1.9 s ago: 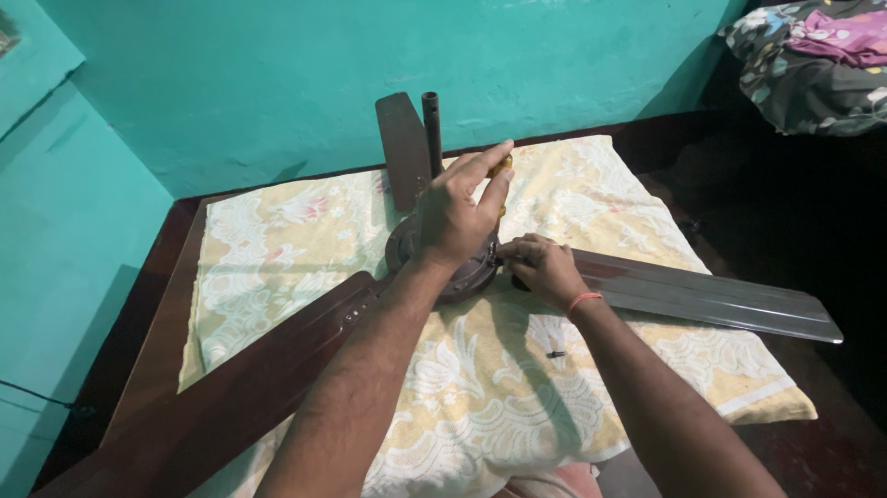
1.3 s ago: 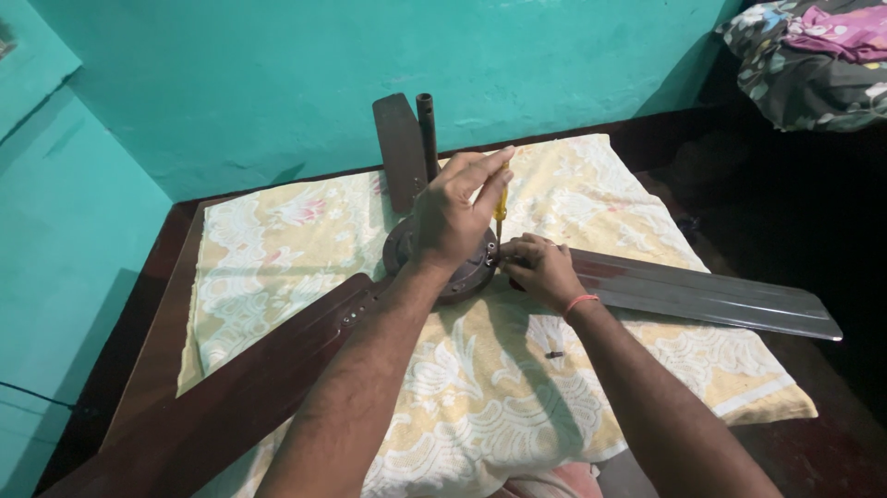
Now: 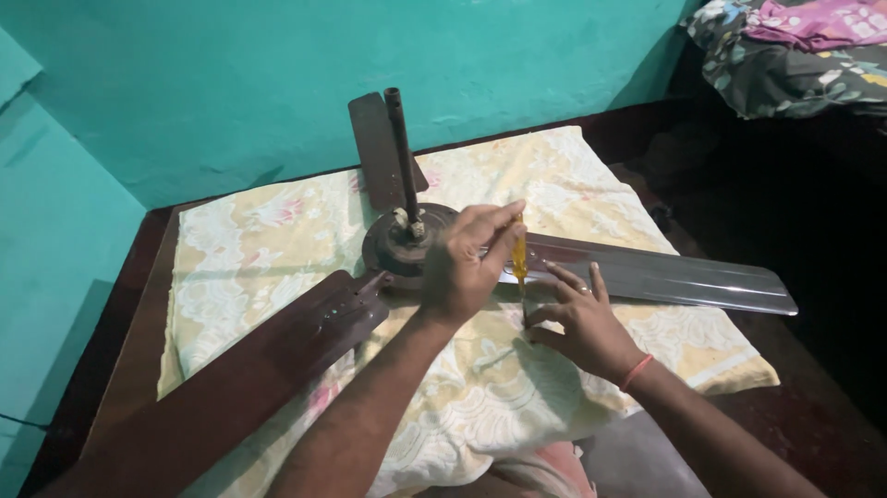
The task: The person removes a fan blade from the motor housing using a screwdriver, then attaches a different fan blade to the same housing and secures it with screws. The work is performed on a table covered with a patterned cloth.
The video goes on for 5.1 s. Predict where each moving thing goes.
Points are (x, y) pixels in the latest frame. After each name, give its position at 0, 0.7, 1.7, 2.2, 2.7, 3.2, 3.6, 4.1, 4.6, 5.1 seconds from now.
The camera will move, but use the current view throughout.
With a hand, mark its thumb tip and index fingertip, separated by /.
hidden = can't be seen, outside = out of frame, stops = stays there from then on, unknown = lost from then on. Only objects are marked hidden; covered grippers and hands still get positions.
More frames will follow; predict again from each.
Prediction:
yellow-handled screwdriver: (521, 266) (438, 243) hidden hidden hidden hidden hidden hidden hidden hidden
glossy brown fan blade: (651, 277) (662, 284) (668, 254) (655, 256) (655, 255) (639, 275) stops
small dark screw: (528, 332) (546, 337) stops
left hand: (521, 228)/(522, 203) (431, 196)/(432, 175) (387, 219)/(381, 210) (394, 220)/(386, 212) (394, 221)/(386, 213) (394, 225)/(387, 218) (393, 223)/(388, 215) (389, 218)/(386, 211) (392, 220)/(390, 211) (395, 219)/(394, 211)
right hand: (533, 342)/(529, 330) (540, 307)/(541, 244) (593, 252)/(615, 196) (577, 237)/(620, 218) (573, 239)/(613, 212) (484, 228)/(474, 242) (487, 239)/(482, 240) (479, 241)/(474, 247) (479, 242)/(481, 265) (477, 257)/(470, 267)

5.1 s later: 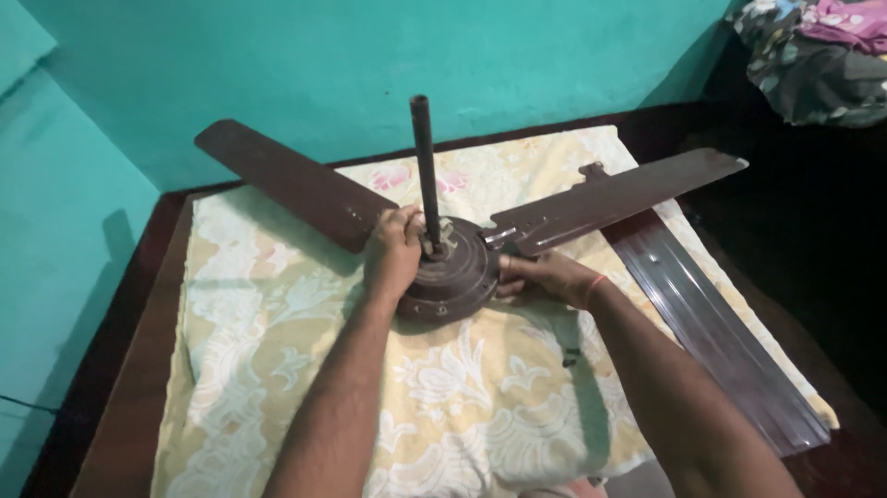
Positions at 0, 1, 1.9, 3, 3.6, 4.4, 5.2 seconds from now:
yellow-handled screwdriver: hidden (505, 205) (488, 193) hidden hidden hidden hidden
brown ceiling fan motor with downrod and blades: (441, 268) (461, 268) (442, 277) stops
left hand: (418, 218)/(416, 210) (506, 167)/(503, 140) (486, 152)/(475, 132) (484, 142)/(480, 115) (477, 133)/(474, 101) (501, 137)/(488, 110) (495, 131)/(486, 108)
right hand: (501, 262)/(492, 271) (547, 231)/(534, 236) (522, 236)/(506, 242) stops

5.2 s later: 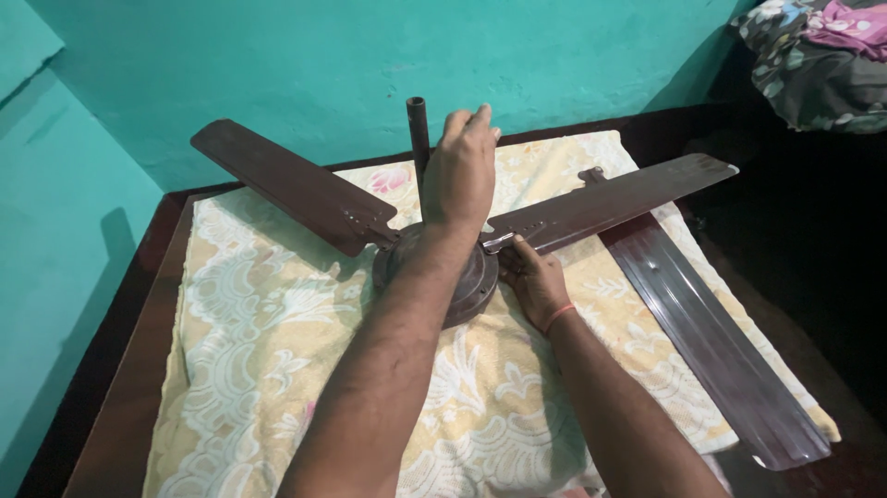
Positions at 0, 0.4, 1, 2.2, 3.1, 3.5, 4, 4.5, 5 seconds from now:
right hand: (516, 236)/(501, 240) (547, 226)/(515, 226) stops

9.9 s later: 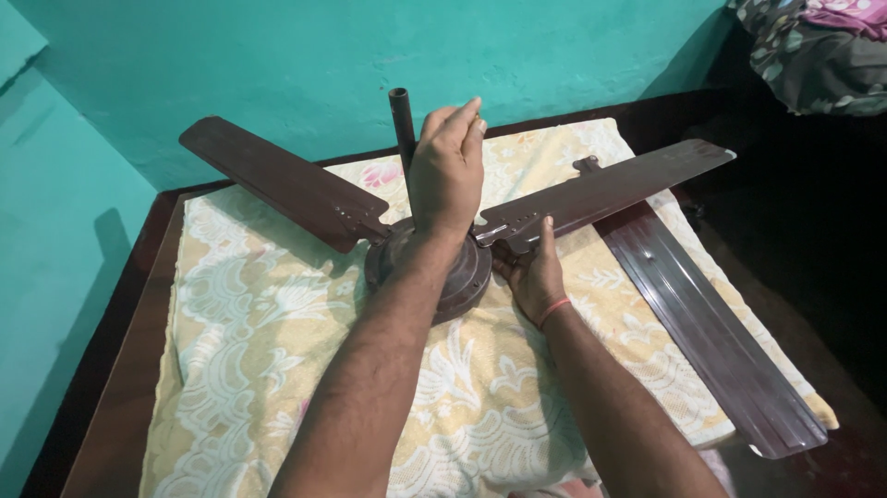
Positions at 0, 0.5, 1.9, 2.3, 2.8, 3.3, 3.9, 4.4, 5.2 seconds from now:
right hand: (549, 218)/(506, 218) (549, 217)/(506, 218) (550, 218)/(507, 219) (549, 219)/(506, 219) (550, 218)/(507, 217) (549, 219)/(506, 219) (523, 226)/(501, 226) stops

